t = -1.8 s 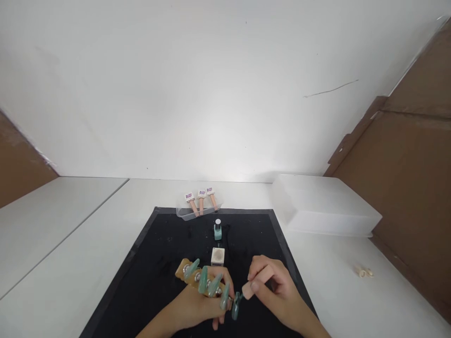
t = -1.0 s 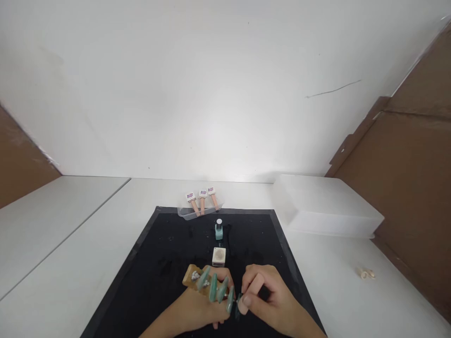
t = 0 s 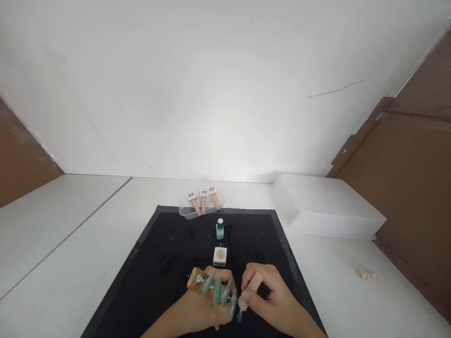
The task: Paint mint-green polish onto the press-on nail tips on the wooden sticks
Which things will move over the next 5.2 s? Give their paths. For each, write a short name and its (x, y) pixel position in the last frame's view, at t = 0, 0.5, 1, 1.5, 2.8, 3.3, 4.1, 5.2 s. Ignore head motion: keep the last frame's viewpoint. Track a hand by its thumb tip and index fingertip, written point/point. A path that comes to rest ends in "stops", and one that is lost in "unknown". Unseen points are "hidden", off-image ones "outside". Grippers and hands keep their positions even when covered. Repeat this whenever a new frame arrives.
wooden stand with green nail tips: (215, 290) (214, 291) (212, 295) (216, 318) (209, 276) (211, 275) (208, 272) (206, 279)
pink-handled polish brush cap: (250, 291) (252, 282) (254, 279) (254, 289) (253, 283) (251, 285) (251, 291) (256, 273)
left hand: (241, 316)/(232, 304) (240, 321)/(232, 309) (234, 309)/(231, 304) (240, 302)/(235, 308) (220, 298)/(222, 285) (221, 300)/(222, 287) (219, 299)/(221, 289) (223, 307)/(219, 296)
right hand: (242, 286)/(254, 304) (246, 275)/(255, 295) (252, 272)/(256, 293) (246, 283)/(254, 302) (262, 285)/(249, 287) (250, 285)/(244, 290) (250, 290)/(244, 295) (255, 269)/(249, 278)

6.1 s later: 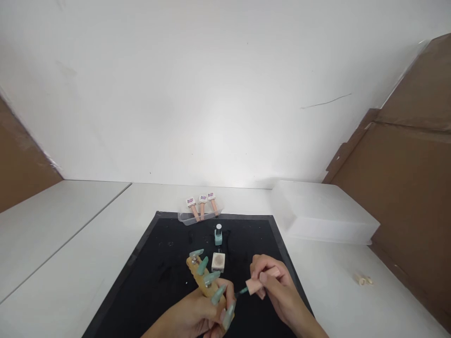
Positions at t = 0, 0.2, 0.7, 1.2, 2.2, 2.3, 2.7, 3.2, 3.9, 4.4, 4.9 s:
wooden stand with green nail tips: (211, 287) (212, 288) (211, 289) (209, 285) (206, 277) (206, 277) (207, 277) (207, 277) (209, 283) stops
pink-handled polish brush cap: (260, 281) (257, 283) (259, 285) (252, 295) (251, 302) (251, 302) (252, 302) (257, 291) (254, 291) (255, 291) (256, 285)
left hand: (227, 321)/(228, 307) (230, 323)/(228, 310) (227, 325)/(228, 309) (224, 315)/(226, 301) (221, 302)/(223, 290) (221, 301)/(222, 289) (221, 300)/(223, 286) (223, 299)/(225, 287) (235, 308)/(228, 298) (236, 310)/(229, 300) (235, 312)/(230, 302)
right hand: (257, 272)/(251, 284) (254, 272)/(250, 286) (254, 273)/(250, 288) (253, 296)/(240, 294) (247, 307)/(236, 319) (247, 308)/(235, 321) (251, 310)/(233, 321) (249, 295)/(243, 302) (256, 296)/(249, 305) (255, 292)/(253, 306) (253, 282)/(253, 299)

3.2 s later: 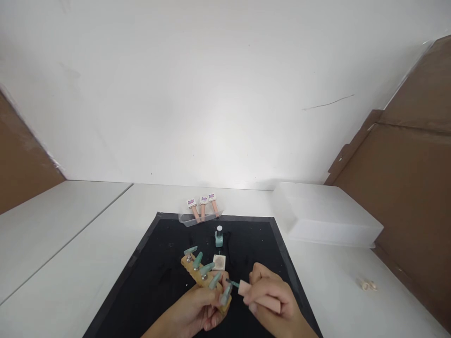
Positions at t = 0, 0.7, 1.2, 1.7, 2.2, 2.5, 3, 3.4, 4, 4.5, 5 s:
wooden stand with green nail tips: (206, 280) (208, 286) (209, 287) (208, 288) (209, 290) (210, 289) (211, 292) (213, 296) (213, 297) (213, 301) (211, 307)
pink-handled polish brush cap: (256, 296) (254, 296) (255, 296) (256, 289) (257, 284) (256, 304) (254, 302) (254, 306) (255, 290) (255, 291) (255, 294)
left hand: (223, 303)/(224, 290) (235, 312)/(227, 302) (236, 315)/(228, 304) (235, 317)/(230, 306) (231, 319)/(231, 307) (235, 317)/(231, 307) (235, 322)/(232, 310) (238, 326)/(234, 313) (242, 326)/(236, 313) (239, 326)/(234, 315) (233, 316)/(233, 314)
right hand: (249, 300)/(242, 307) (255, 302)/(248, 310) (255, 297)/(252, 311) (253, 286)/(253, 304) (253, 283)/(254, 302) (254, 302)/(252, 317) (248, 301)/(251, 319) (245, 304)/(255, 321) (247, 285)/(252, 310) (248, 286)/(256, 311) (249, 290)/(253, 311)

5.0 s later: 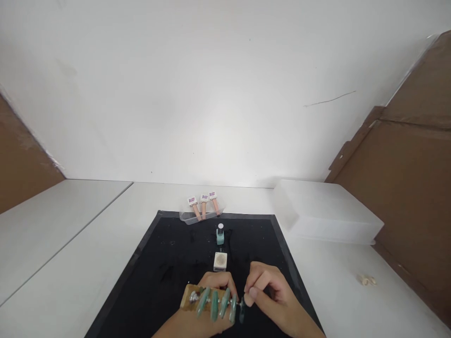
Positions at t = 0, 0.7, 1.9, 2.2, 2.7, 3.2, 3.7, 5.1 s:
wooden stand with green nail tips: (213, 302) (214, 309) (217, 310) (217, 310) (217, 310) (212, 297) (206, 273) (207, 283)
pink-handled polish brush cap: (256, 289) (260, 282) (257, 280) (253, 288) (257, 273) (262, 269) (253, 284) (261, 285)
left hand: (234, 311)/(234, 310) (229, 313)/(232, 310) (232, 311)/(231, 308) (235, 311)/(231, 308) (231, 313)/(230, 310) (233, 310)/(230, 304) (216, 287)/(217, 282) (235, 310)/(229, 303)
right hand: (250, 286)/(254, 306) (253, 279)/(259, 298) (249, 281)/(254, 299) (244, 289)/(251, 306) (251, 271)/(252, 289) (258, 265)/(257, 281) (256, 294)/(244, 275) (259, 281)/(251, 284)

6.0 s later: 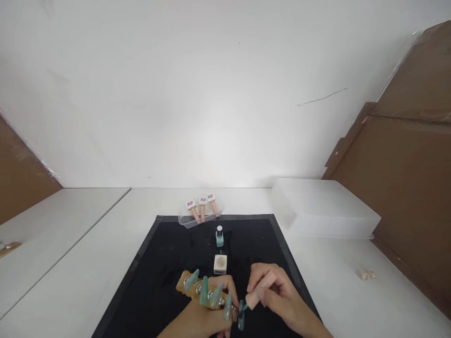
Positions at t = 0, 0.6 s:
pink-handled polish brush cap: (259, 291) (252, 261)
left hand: (242, 317)/(236, 309) (241, 300)/(239, 279)
right hand: (256, 284)/(250, 295) (246, 269)/(236, 261)

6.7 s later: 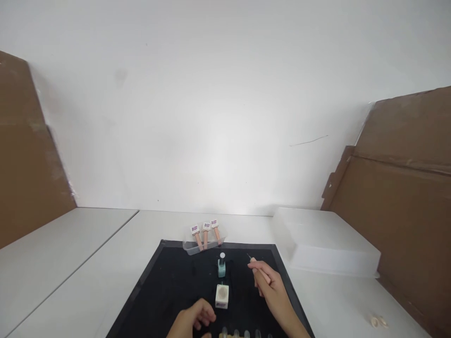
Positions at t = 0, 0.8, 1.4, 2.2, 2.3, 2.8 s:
pink-handled polish brush cap: (261, 270) (245, 299) (244, 312) (240, 312) (239, 312) (235, 305)
square white polish bottle: (222, 296) (210, 272) (211, 275) (214, 281) (214, 282) (213, 286)
right hand: (254, 267)/(247, 269) (244, 300)/(240, 293) (241, 312)/(236, 308) (240, 311)/(229, 306) (239, 312)/(228, 306) (233, 306)/(229, 308)

